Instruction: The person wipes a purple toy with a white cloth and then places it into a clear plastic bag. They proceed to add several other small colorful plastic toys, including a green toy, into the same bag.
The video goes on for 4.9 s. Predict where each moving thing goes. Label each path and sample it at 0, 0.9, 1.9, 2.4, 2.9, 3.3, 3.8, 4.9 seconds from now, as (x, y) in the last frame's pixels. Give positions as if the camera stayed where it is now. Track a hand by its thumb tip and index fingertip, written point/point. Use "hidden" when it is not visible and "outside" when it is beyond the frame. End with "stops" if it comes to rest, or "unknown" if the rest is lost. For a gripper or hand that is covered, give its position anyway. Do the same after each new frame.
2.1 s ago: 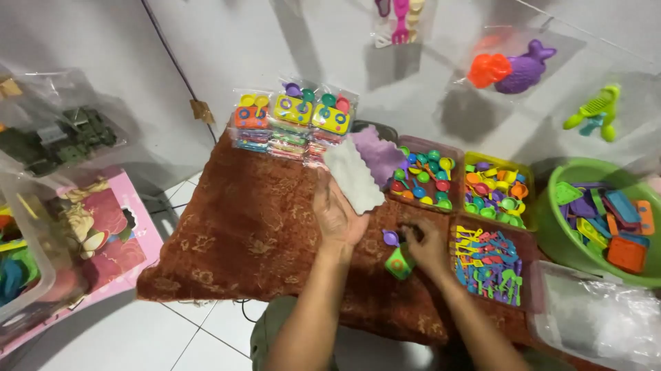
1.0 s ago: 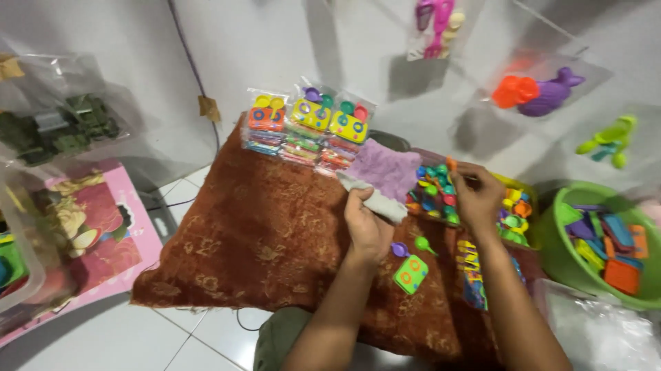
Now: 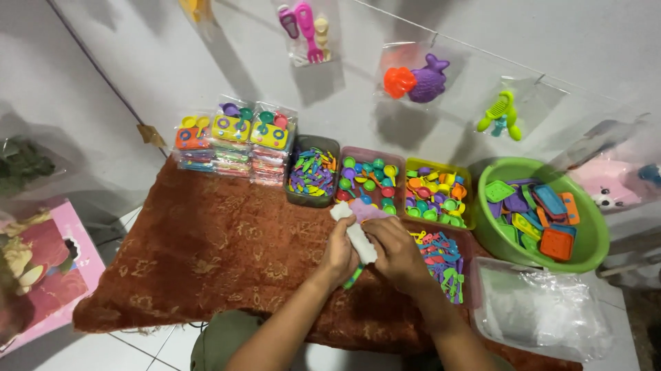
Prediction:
right hand: (369, 233)/(360, 230) (380, 229)/(371, 230) (379, 224)/(373, 224) (369, 241)/(362, 238) (385, 229)/(377, 229) (377, 234)/(367, 230) (378, 233)/(369, 227) (373, 228)/(367, 224)

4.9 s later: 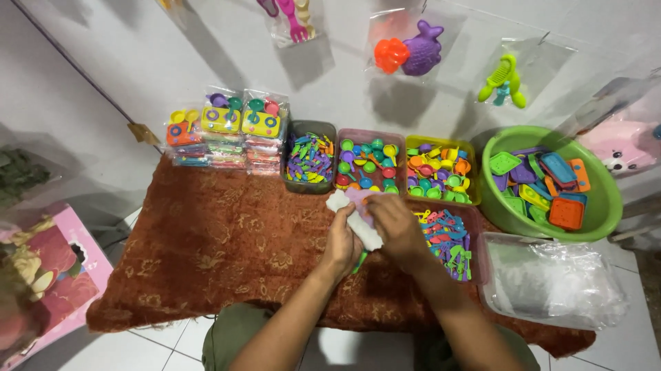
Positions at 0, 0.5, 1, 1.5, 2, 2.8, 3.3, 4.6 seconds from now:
left hand: (353, 204)/(366, 198) (345, 194)/(352, 193) (348, 199)/(354, 199) (368, 208)/(372, 216) (368, 205)/(366, 215) (370, 201)/(366, 209) (370, 200)/(364, 207) (365, 204)/(357, 198)
right hand: (371, 212)/(365, 208) (376, 209)/(370, 204) (375, 207)/(384, 204) (376, 206)/(375, 203) stops

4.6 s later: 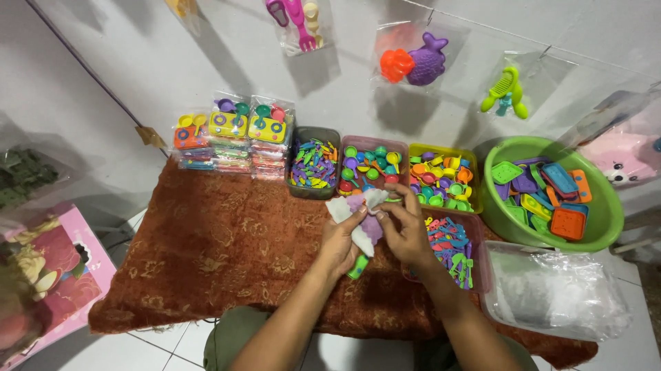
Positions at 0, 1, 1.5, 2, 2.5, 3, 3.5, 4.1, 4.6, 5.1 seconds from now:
purple and white cloth: (362, 217) (362, 217) (360, 216) (364, 220) (362, 222) (360, 225) (364, 222) (329, 201) (287, 191) (265, 185)
small orange toy utensils: hidden (366, 205) (369, 203) (371, 223) (374, 211) (376, 213) (378, 215) (364, 229) (347, 250) (347, 250)
left hand: (366, 211)/(359, 205) (370, 212)/(362, 209) (369, 208)/(362, 207) (368, 207)/(371, 214) (358, 205)/(369, 212) (362, 207)/(371, 214) (358, 211)/(369, 217) (314, 195)/(320, 195) (278, 196)/(267, 192) (265, 213)/(258, 193)
right hand: (377, 212)/(373, 210) (379, 214)/(375, 214) (384, 208)/(379, 210) (373, 219)/(366, 215) (374, 217)/(374, 212) (367, 221)/(367, 222) (380, 214)/(381, 212) (382, 218)/(381, 215) (355, 238)/(352, 236) (327, 175)/(326, 172)

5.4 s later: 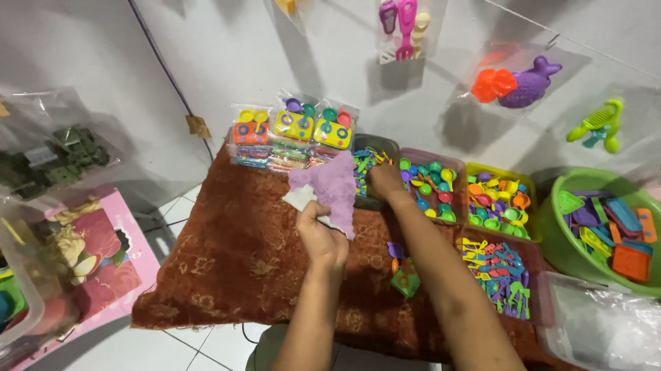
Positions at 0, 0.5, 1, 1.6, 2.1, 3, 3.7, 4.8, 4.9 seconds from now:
purple and white cloth: (326, 190) (340, 195) (399, 216) (447, 237) (442, 232) (444, 235) stops
left hand: (326, 212)/(315, 194) (338, 216)/(326, 200) (393, 210)/(390, 204) (447, 225)/(449, 225) (436, 224)/(442, 223) (437, 224)/(446, 223) (442, 225)/(448, 221) stops
right hand: (372, 185)/(371, 183) (373, 186)/(374, 185) (444, 214)/(447, 213) (476, 247)/(467, 240) (478, 244)/(468, 243) (476, 243)/(469, 246) (481, 237)/(470, 230) stops

